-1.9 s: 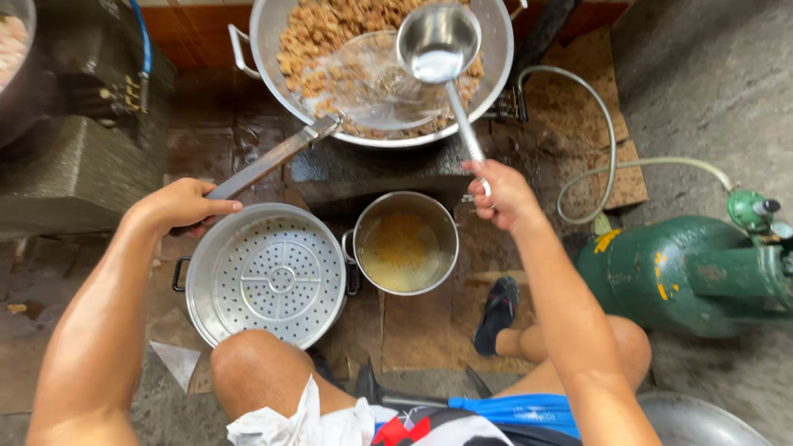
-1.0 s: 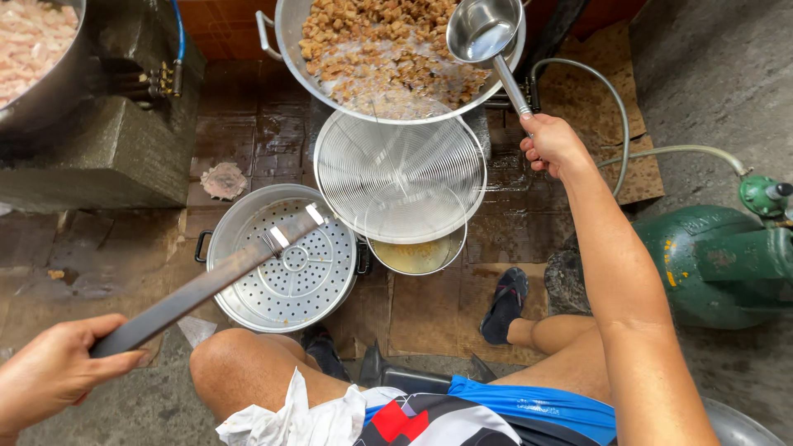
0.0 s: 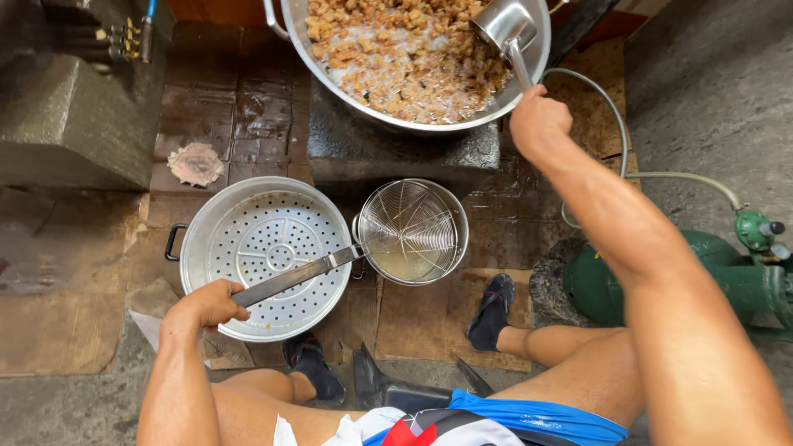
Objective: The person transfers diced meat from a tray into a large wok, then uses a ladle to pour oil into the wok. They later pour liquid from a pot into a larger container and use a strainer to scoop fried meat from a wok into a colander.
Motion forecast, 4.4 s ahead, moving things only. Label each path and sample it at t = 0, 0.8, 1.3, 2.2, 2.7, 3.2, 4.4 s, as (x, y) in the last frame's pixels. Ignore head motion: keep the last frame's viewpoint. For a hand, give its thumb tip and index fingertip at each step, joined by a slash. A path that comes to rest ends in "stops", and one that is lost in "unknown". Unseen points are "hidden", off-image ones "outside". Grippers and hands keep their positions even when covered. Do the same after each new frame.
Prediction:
steel ladle: (509, 35) (469, 63) (517, 32) (440, 77) (457, 84) (479, 164) (459, 235)
left hand: (246, 320)/(246, 306) (250, 322)/(247, 305) (248, 320)/(247, 308) (245, 314)/(242, 304) (244, 314)/(246, 303) (256, 323)/(237, 323) (252, 320)/(245, 307)
right hand: (531, 114)/(547, 90) (516, 122)/(524, 96) (543, 97)/(559, 63) (475, 117)/(475, 120) (499, 133)/(494, 133) (564, 261)/(540, 244) (491, 323)/(493, 302)

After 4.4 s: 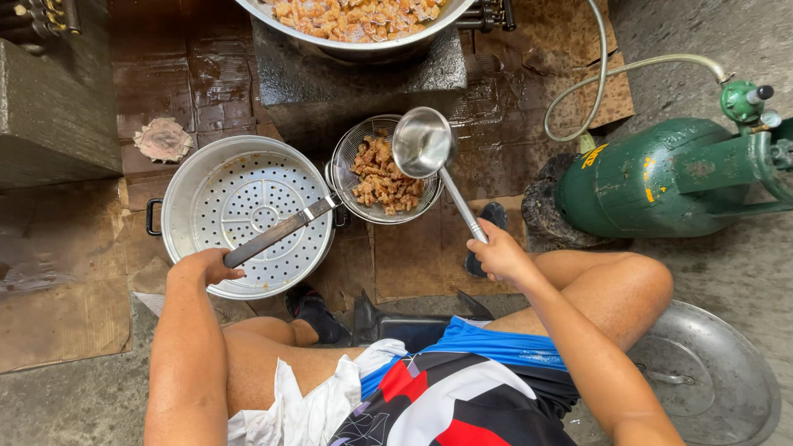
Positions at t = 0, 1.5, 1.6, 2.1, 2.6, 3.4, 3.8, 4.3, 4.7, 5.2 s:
steel ladle: (431, 159) outside outside outside (414, 37) (441, 165) (426, 156) (412, 149) (436, 141) (425, 127)
left hand: (243, 276)/(236, 265) (248, 268)/(229, 259) (247, 267)/(227, 260) (242, 269)/(228, 265) (244, 267)/(230, 260) (242, 274)/(234, 260) (240, 273)/(235, 261) (240, 274)/(235, 261) (240, 275)/(233, 261) (269, 144)/(273, 150)
right hand: (473, 242)/(475, 222) (417, 39)/(420, 40) (409, 38)/(415, 35) (419, 39)/(436, 37) (512, 130)/(504, 128) (474, 246)/(476, 240) (467, 247)/(474, 237) (476, 241)/(478, 228) (485, 239)/(491, 223) (479, 223)/(471, 222)

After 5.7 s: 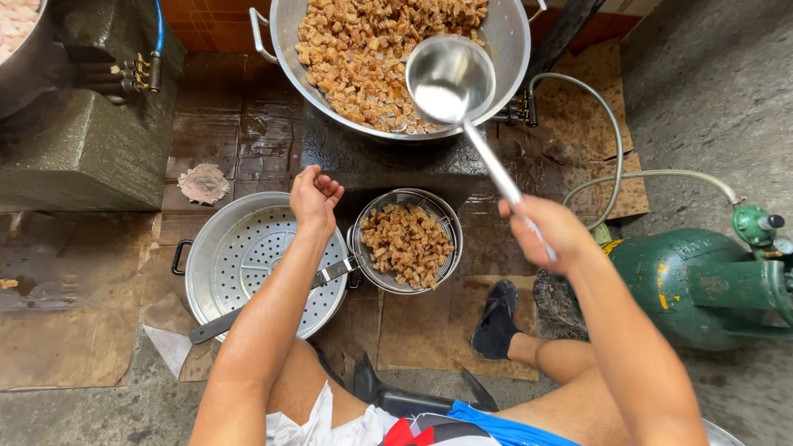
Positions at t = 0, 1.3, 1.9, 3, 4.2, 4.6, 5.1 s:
steel ladle: (458, 102) (434, 97) (466, 167) (465, 225) (450, 228) (437, 236) (451, 235)
left hand: (312, 166)/(316, 167) (273, 140)/(280, 139) (296, 146)/(304, 145) (310, 187)/(316, 186) (309, 194)/(315, 192) (316, 192)/(322, 189) (320, 197)/(323, 194)
right hand: (517, 204)/(506, 213) (474, 150)/(478, 152) (548, 279)/(536, 272) (498, 313)/(501, 307) (495, 329)/(499, 318) (495, 338)/(500, 327) (502, 329)/(499, 324)

